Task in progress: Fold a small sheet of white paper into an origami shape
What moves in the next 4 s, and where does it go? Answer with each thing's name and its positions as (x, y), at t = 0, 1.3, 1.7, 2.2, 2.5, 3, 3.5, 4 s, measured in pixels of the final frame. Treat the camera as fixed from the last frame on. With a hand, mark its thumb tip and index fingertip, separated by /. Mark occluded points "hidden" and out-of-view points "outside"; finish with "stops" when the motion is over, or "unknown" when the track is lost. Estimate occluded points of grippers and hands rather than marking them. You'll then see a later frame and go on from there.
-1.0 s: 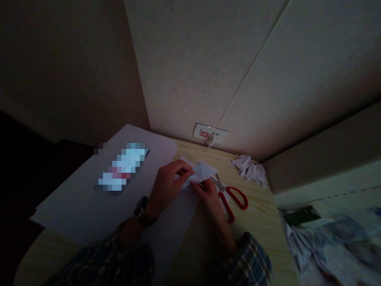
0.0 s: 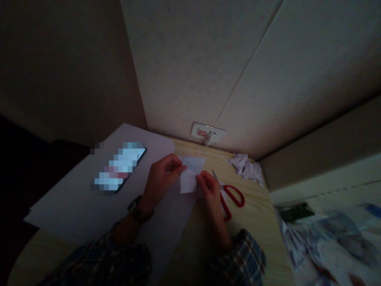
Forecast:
small folded white paper: (191, 174) (193, 173) (190, 169) (187, 168) (187, 170) (193, 167) (192, 163) (190, 164)
left hand: (187, 167)/(180, 169) (190, 167)/(181, 169) (189, 164)/(180, 165) (187, 162)/(182, 169) (186, 162)/(182, 168) (190, 168)/(188, 162) (195, 173)/(196, 165) (191, 171)/(195, 165)
right hand: (196, 175)/(197, 183) (197, 173)/(196, 187) (195, 174)/(195, 185) (193, 175)/(193, 188) (195, 175)/(194, 189) (198, 176)/(192, 182) (190, 178)/(192, 168) (196, 177)/(194, 170)

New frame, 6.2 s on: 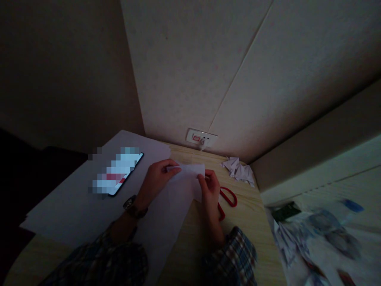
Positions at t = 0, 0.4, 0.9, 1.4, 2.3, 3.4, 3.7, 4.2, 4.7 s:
left hand: (181, 168)/(180, 170) (185, 173)/(186, 177) (186, 173)/(185, 177) (184, 169)/(183, 173) (187, 173)/(188, 176) (184, 169)/(184, 172) (181, 166)/(181, 169) (181, 166)/(179, 167) (190, 177)/(187, 161)
right hand: (200, 175)/(201, 176) (196, 178)/(192, 178) (198, 178)/(196, 179) (203, 176)/(201, 176) (198, 177)/(195, 181) (207, 176)/(204, 180) (210, 176)/(208, 180) (202, 175)/(200, 181) (197, 177)/(196, 184)

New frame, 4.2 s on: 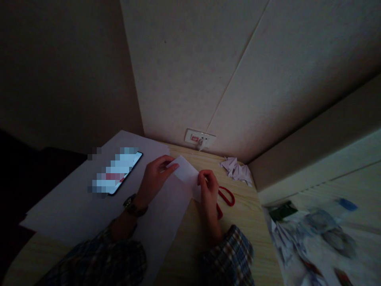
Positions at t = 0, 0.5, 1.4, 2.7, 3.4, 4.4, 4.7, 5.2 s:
small folded white paper: (185, 172) (187, 172) (181, 171) (185, 169) (187, 170) (188, 175) (196, 174) (188, 176)
left hand: (180, 165)/(177, 166) (188, 176)/(185, 161) (186, 173)/(182, 160) (185, 172)/(181, 161) (185, 167)/(183, 160) (181, 171)/(184, 159) (191, 192)/(191, 157) (183, 171)/(180, 160)
right hand: (200, 174)/(198, 180) (195, 176)/(194, 183) (185, 182)/(189, 174) (186, 180)/(183, 179) (193, 177)/(190, 177) (201, 174)/(198, 176) (202, 174)/(199, 174) (194, 176)/(192, 174)

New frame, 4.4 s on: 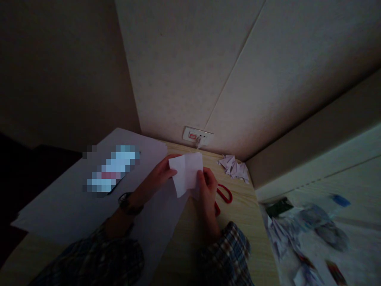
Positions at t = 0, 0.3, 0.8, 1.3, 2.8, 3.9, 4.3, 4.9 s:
small folded white paper: (186, 172) (194, 172) (186, 173) (179, 165) (183, 180) (182, 177) (181, 178) (179, 177)
left hand: (180, 169)/(182, 157) (189, 189)/(189, 155) (182, 169)/(178, 158) (173, 159)/(170, 155) (183, 178)/(187, 163) (184, 169)/(181, 161) (183, 169)/(181, 161) (180, 166)/(177, 160)
right hand: (199, 172)/(196, 174) (200, 172)/(197, 172) (192, 174)/(191, 172) (189, 179)/(188, 168) (193, 173)/(195, 169) (192, 175)/(189, 172) (192, 179)/(184, 173) (187, 184)/(179, 171)

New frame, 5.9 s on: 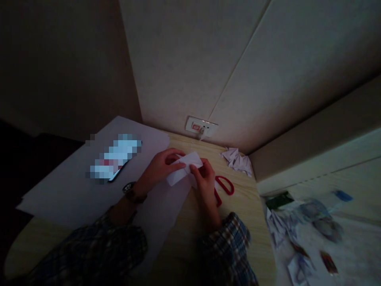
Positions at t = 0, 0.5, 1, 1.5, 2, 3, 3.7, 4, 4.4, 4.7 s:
left hand: (190, 165)/(186, 157) (189, 164)/(184, 164) (189, 164)/(185, 163) (190, 163)/(185, 166) (189, 164)/(184, 167) (185, 162)/(184, 162) (185, 161)/(183, 162) (183, 160)/(183, 162) stops
right hand: (191, 166)/(194, 163) (191, 165)/(194, 169) (189, 166)/(194, 165) (189, 166)/(191, 166) (193, 165)/(194, 165) (199, 166)/(196, 163) (195, 166)/(193, 165) (194, 167)/(192, 167) (195, 166)/(194, 167) (197, 164)/(197, 163)

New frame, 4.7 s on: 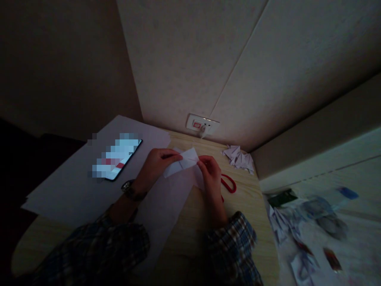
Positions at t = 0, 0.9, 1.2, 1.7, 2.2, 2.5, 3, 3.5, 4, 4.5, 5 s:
small folded white paper: (182, 163) (182, 163) (183, 165) (183, 166) (183, 168) (185, 169) (184, 172) (183, 174) (185, 174) (186, 176) (189, 177)
left hand: (183, 157)/(184, 159) (183, 157)/(183, 160) (185, 158)/(184, 161) (186, 160)/(184, 164) (189, 165)/(183, 170) (190, 166)/(185, 171) (190, 166)/(186, 169) (189, 166)/(179, 172) (190, 165)/(180, 172) (188, 165)/(186, 170) (191, 172)/(183, 174)
right hand: (198, 162)/(198, 160) (199, 161)/(197, 165) (193, 164)/(194, 167) (195, 164)/(195, 171) (193, 165)/(194, 171) (190, 167)/(192, 171) (191, 166)/(193, 171) (189, 166)/(188, 168) (189, 166)/(189, 167) (193, 164)/(194, 168) (200, 161)/(199, 170)

